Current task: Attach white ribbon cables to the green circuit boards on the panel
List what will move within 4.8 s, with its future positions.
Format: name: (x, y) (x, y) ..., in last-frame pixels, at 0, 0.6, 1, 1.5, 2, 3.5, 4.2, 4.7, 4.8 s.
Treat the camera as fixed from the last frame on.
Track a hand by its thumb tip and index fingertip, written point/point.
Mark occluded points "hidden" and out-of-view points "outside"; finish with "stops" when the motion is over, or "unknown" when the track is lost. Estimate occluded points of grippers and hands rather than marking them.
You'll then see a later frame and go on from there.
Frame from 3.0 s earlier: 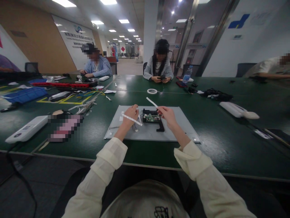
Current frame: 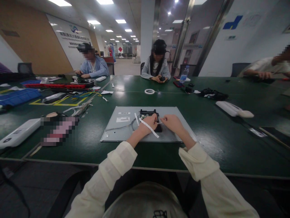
white ribbon cable: (149, 127) (149, 128) (149, 127) (149, 127) (149, 128) (148, 126) (140, 119) (157, 104) (158, 108)
left hand: (155, 123)/(156, 120) (155, 123)/(157, 120) (155, 123)/(156, 120) (155, 124)/(156, 121) (154, 125)/(156, 122) (153, 126)/(152, 126) (147, 114)/(146, 115) (141, 109)/(140, 110) (142, 110)/(141, 110)
right hand: (160, 119)/(164, 123) (160, 121)/(164, 123) (161, 121)/(164, 123) (161, 122)/(164, 124) (162, 123)/(164, 124) (158, 118)/(159, 123) (150, 126)/(149, 127) (163, 111)/(162, 114) (163, 112)/(162, 114)

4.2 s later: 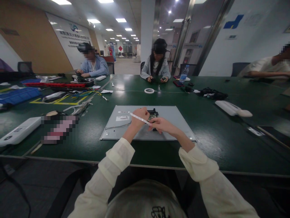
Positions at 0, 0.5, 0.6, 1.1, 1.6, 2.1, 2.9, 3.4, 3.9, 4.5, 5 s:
white ribbon cable: (140, 118) (156, 103) (157, 107) (156, 111) stops
left hand: (146, 113)/(145, 114) (140, 108)/(139, 109) (142, 108)/(140, 109) (144, 111)/(146, 107) (150, 111)/(152, 108) (148, 113)/(152, 108) (148, 114)/(152, 109) (147, 114)/(151, 106) (147, 113)/(150, 105) (149, 114)/(152, 111) (149, 114)/(152, 111)
right hand: (149, 125)/(148, 126) (162, 110)/(161, 113) (162, 111)/(162, 113) (160, 114)/(159, 117) (161, 115)/(159, 118) (160, 114)/(158, 117) (160, 115)/(159, 118) (161, 114)/(159, 117) (160, 113)/(158, 116) (161, 115)/(160, 118) (158, 116)/(161, 119)

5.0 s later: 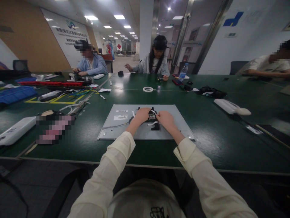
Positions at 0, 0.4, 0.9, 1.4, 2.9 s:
grey rectangular panel: (145, 122) (145, 122) (145, 122) (145, 122) (160, 116)
green circuit board in black bracket: (150, 117) (150, 117) (150, 117) (150, 117) (158, 110)
white ribbon cable: (154, 111) (154, 112) (154, 113) (154, 114) (162, 107)
left hand: (148, 113)/(151, 110) (147, 113)/(151, 109) (153, 113)/(154, 112) (154, 114)/(155, 112) (124, 102)/(124, 97)
right hand: (157, 115)/(159, 118) (158, 116)/(162, 117) (159, 116)/(161, 118) (158, 116)/(161, 117) (144, 123)/(144, 114)

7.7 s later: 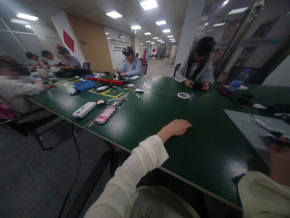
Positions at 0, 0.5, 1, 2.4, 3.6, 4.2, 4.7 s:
green circuit board in black bracket: hidden hidden (224, 112) (175, 123) (170, 120) stops
white ribbon cable: hidden hidden hidden (219, 129) (179, 119) (182, 125) (182, 125)
left hand: (186, 128)/(192, 126) (187, 129)/(193, 126) (186, 117)/(189, 113) (185, 125)/(183, 120) (179, 122)/(181, 114) (181, 123)/(181, 123) (181, 124)/(181, 114)

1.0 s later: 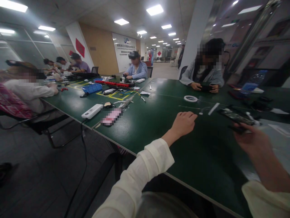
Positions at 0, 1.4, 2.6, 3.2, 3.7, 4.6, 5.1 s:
grey rectangular panel: (277, 138) (277, 138) (277, 138) (277, 138) (277, 138) outside (282, 165)
green circuit board in black bracket: (236, 117) (181, 127) (177, 124) stops
white ribbon cable: hidden (231, 136) (186, 124) (189, 129) stops
left hand: (193, 121)/(197, 117) (192, 129)/(191, 124) (185, 126)/(187, 118) (188, 127)/(188, 127) (188, 128)/(188, 118) (182, 131)/(178, 115) (182, 131)/(180, 114)
right hand: (233, 126)/(234, 122) (238, 134)/(241, 132) (192, 127)/(190, 127) (213, 125)/(215, 121) (237, 135)/(246, 133) (224, 129)/(223, 125) (212, 127)/(210, 126)

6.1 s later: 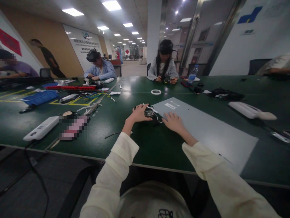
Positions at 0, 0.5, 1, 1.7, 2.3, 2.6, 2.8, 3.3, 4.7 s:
grey rectangular panel: (201, 128) (194, 126) (183, 127) (168, 129) (164, 127) (164, 127) (164, 127) (163, 127) (156, 126)
green circuit board in black bracket: (148, 113) (145, 108) (147, 109) (156, 119) (157, 121) (156, 121) (156, 121) (156, 121) (152, 121)
white ribbon cable: (153, 110) (148, 101) (150, 103) (162, 115) (164, 117) (162, 116) (162, 116) (162, 116) (155, 115)
left hand: (152, 120)/(149, 104) (150, 114)/(145, 100) (151, 115)/(147, 101) (160, 127)/(159, 110) (162, 129)/(162, 113) (156, 114)/(154, 105) (144, 105)/(141, 102) (139, 112)/(135, 107) (135, 114)/(131, 107)
right hand: (163, 119)/(166, 114) (148, 130)/(148, 122) (143, 143)/(138, 134) (140, 158)/(133, 149) (140, 157)/(133, 151) (151, 121)/(147, 119) (168, 113)/(170, 108) (177, 114)/(182, 110) (154, 125)/(154, 112)

